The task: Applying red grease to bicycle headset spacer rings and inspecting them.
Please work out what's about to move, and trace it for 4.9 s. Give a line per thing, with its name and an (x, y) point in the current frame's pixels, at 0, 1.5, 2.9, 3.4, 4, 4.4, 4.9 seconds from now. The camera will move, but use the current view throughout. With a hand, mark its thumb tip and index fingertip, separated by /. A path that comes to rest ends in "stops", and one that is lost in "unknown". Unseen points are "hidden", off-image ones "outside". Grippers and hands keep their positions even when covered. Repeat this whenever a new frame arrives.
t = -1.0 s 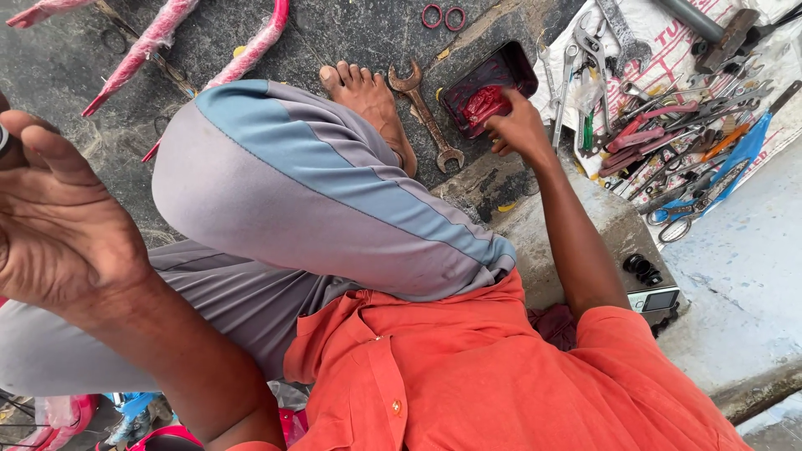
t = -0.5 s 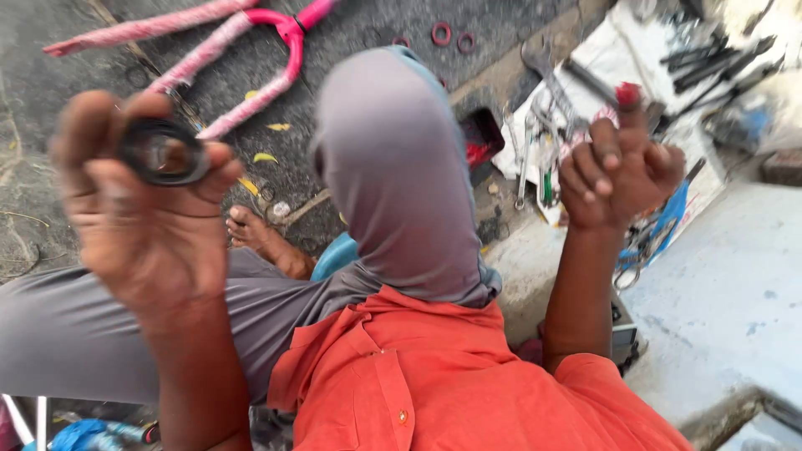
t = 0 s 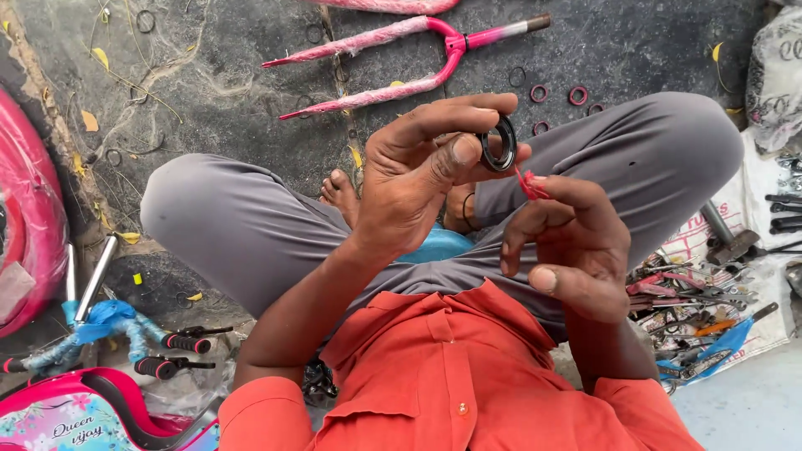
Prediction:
black headset ring: (497, 143) (507, 144) (516, 136) (507, 130) (544, 155) (532, 147) (430, 85)
left hand: (461, 153)/(480, 128) (493, 170)/(496, 122) (499, 162)/(497, 117) (499, 156)/(495, 117) (530, 191)/(536, 147) (522, 178)/(519, 126) (433, 116)/(418, 72)
right hand: (543, 274)/(543, 184) (506, 251)/(529, 157) (510, 243)/(533, 134) (515, 213)/(533, 160) (534, 202)/(546, 168) (521, 233)/(549, 146) (643, 194)/(647, 167)

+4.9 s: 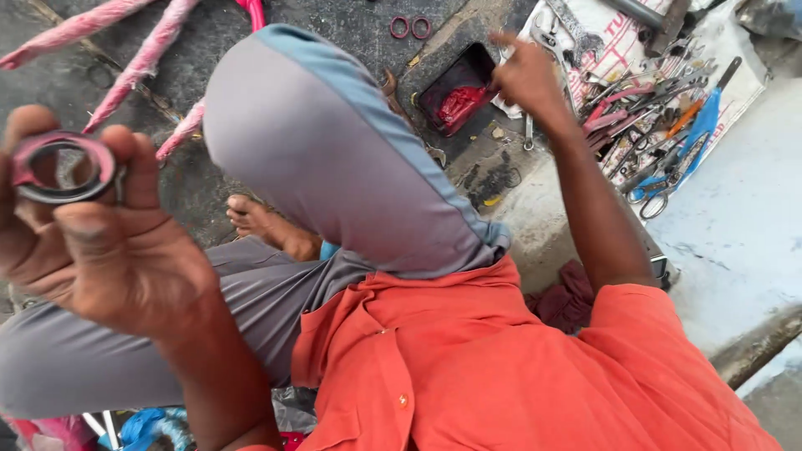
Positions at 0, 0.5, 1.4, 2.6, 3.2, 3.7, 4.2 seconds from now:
black headset ring: (63, 168) (75, 152) (51, 168) (211, 187) (220, 190) (214, 173) (226, 179)
left hand: (95, 202)/(35, 160) (96, 191)/(21, 161) (97, 188)/(28, 155) (224, 234)/(171, 185) (215, 234)/(194, 201) (228, 214)/(183, 177) (233, 217)/(192, 176)
right hand: (507, 70)/(500, 36) (479, 125)/(481, 92) (432, 131)/(425, 104) (360, 320)/(258, 155) (332, 270)/(262, 153) (310, 249)/(248, 164) (329, 251)/(269, 172)

